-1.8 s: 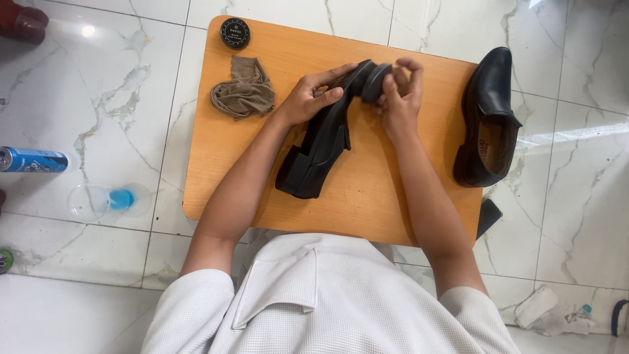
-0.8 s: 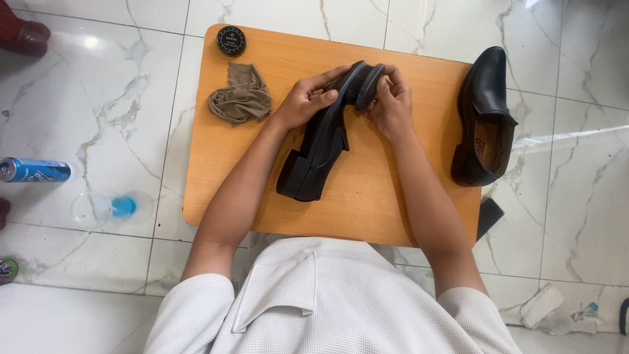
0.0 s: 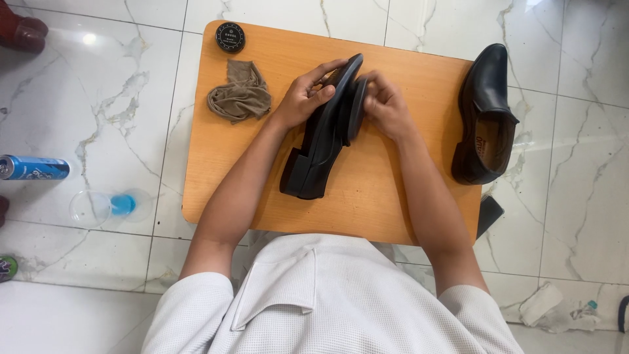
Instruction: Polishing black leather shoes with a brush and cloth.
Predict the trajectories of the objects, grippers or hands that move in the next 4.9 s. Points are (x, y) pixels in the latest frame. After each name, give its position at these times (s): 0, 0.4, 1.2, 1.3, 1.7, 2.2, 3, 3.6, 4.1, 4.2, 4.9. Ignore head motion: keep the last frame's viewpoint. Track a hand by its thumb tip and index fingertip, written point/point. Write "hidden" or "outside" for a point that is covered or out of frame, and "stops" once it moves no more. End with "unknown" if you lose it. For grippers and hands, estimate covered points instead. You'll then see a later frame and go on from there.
black shoe brush: (353, 110) (351, 119) (347, 113) (349, 110) (360, 96) (347, 114) (353, 108) (367, 87) (346, 114) (364, 89) (366, 90)
left hand: (335, 88)/(346, 62) (333, 86)/(343, 62) (333, 83)/(341, 58) (332, 82)/(339, 59) (337, 87)/(345, 62) (337, 88)/(348, 69) (340, 88)/(351, 70) (340, 87)/(351, 70) (336, 86)/(350, 68) (334, 86)/(349, 66) (324, 105)/(356, 65)
right hand: (367, 95)/(361, 85) (360, 109)/(353, 94) (364, 97)/(354, 73) (368, 90)/(357, 79) (381, 83)/(371, 71) (368, 101)/(357, 78) (379, 94)/(367, 73) (391, 81)/(379, 65) (369, 100)/(357, 79) (388, 81)/(376, 64) (389, 77)/(379, 71)

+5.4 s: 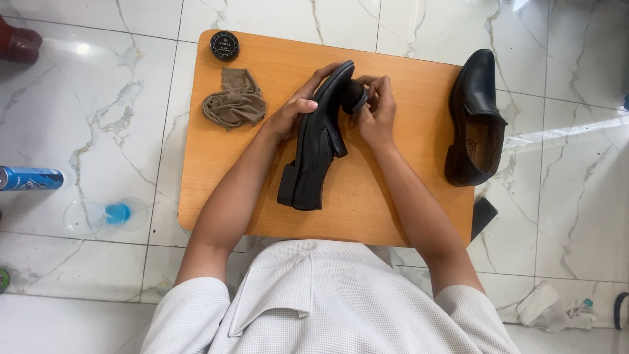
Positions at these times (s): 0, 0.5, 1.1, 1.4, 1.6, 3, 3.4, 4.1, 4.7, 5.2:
black leather loafer: (316, 140) (320, 140) (318, 141) (317, 141) (317, 140) (317, 129) (316, 131) (319, 123) (322, 120) (322, 117)
black shoe brush: (354, 97) (370, 73) (369, 73) (372, 71) (370, 69) (370, 66) (367, 67) (362, 70) stops
left hand: (316, 104)/(342, 63) (323, 106)/(346, 65) (323, 109)/(347, 68) (324, 109)/(347, 70) (323, 109)/(347, 69) (315, 89)/(330, 69) (317, 105)/(333, 71) (319, 96)/(323, 61) (319, 95)/(324, 62) (318, 92)/(320, 57)
right hand: (362, 102)/(371, 98) (356, 88)/(382, 59) (367, 84)/(375, 57) (372, 82)/(378, 58) (370, 82)/(369, 79) (372, 79)/(374, 70) (371, 80)/(376, 63) (367, 84)/(373, 64) (367, 83)/(371, 65) (364, 85)/(365, 77)

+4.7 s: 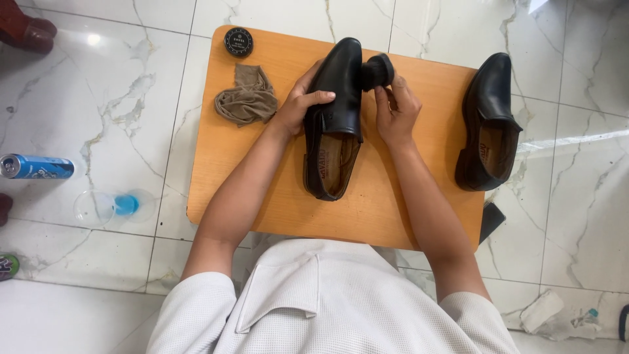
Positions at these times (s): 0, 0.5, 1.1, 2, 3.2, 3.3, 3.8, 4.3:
black leather loafer: (334, 120) (335, 117) (333, 113) (332, 102) (325, 98) stops
black shoe brush: (376, 72) (374, 72) (376, 74) (371, 79) (356, 104) (356, 117) (354, 137) (355, 134)
left hand: (332, 95)/(339, 61) (332, 92)/(335, 57) (329, 88)/(329, 53) (325, 74)/(320, 45) (318, 64)/(316, 43) (318, 66)/(314, 45) (324, 67)/(318, 46) (323, 68)/(318, 47)
right hand: (381, 84)/(386, 67) (377, 86)/(379, 77) (379, 86)/(380, 75) (372, 90)/(372, 74) (353, 108)/(369, 111) (361, 126)/(353, 119) (359, 141)/(367, 151) (358, 141)/(368, 148)

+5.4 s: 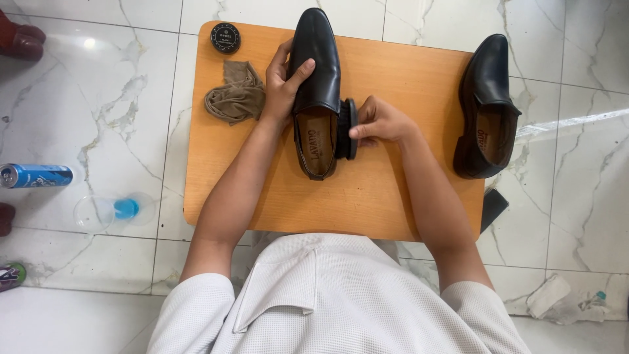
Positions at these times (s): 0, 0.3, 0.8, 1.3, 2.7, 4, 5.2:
black leather loafer: (316, 95) (315, 97) (317, 98) (317, 98) (319, 99) (317, 99) (316, 114)
black shoe brush: (347, 129) (346, 129) (348, 130) (349, 127) (353, 96) (352, 112) (356, 90)
left hand: (313, 61)/(305, 39) (312, 63)/(305, 41) (315, 64)/(308, 43) (314, 64)/(307, 44) (315, 65)/(308, 44) (313, 64)/(307, 43) (317, 69)/(311, 65)
right hand: (353, 138)/(368, 142) (349, 137)/(368, 141) (352, 142)/(369, 142) (356, 135)/(371, 138) (361, 91)/(360, 109) (360, 116)/(363, 128) (355, 96)/(362, 105)

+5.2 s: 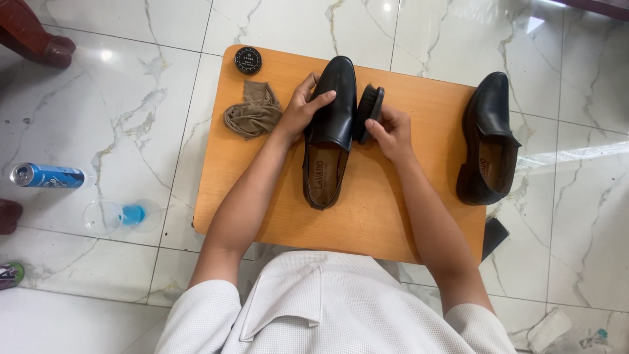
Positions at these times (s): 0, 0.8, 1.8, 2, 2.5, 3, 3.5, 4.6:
black leather loafer: (330, 133) (333, 140) (334, 138) (334, 138) (334, 139) (334, 139) (341, 143) (328, 151)
black shoe brush: (369, 113) (370, 104) (366, 112) (367, 108) (369, 99) stops
left hand: (334, 91)/(329, 87) (348, 106)/(344, 91) (343, 93)/(343, 89) (343, 92)/(343, 88) (345, 94)/(346, 88) (345, 94)/(345, 87) (334, 89)/(347, 83) (339, 94)/(356, 78)
right hand: (367, 118)/(374, 127) (368, 108)/(379, 85) (357, 119)/(369, 90) (362, 115)/(375, 84) (366, 107)/(379, 77) stops

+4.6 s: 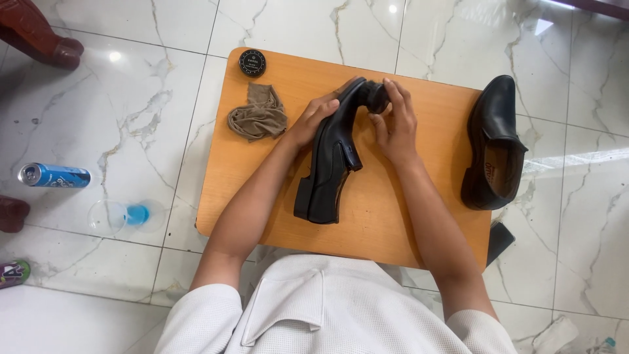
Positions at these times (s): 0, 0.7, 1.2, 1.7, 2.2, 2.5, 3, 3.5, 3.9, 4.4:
black shoe brush: (374, 97) (361, 117) (358, 121) (363, 117) (364, 109) (361, 115) (359, 120) (366, 102) (362, 118) (360, 118)
right hand: (371, 109)/(386, 80) (350, 138)/(362, 99) (349, 143)/(371, 99) (356, 134)/(374, 95) (360, 132)/(374, 87) (358, 138)/(372, 90) (358, 139)/(367, 96) (368, 115)/(380, 88) (355, 137)/(373, 92) (354, 142)/(377, 86)

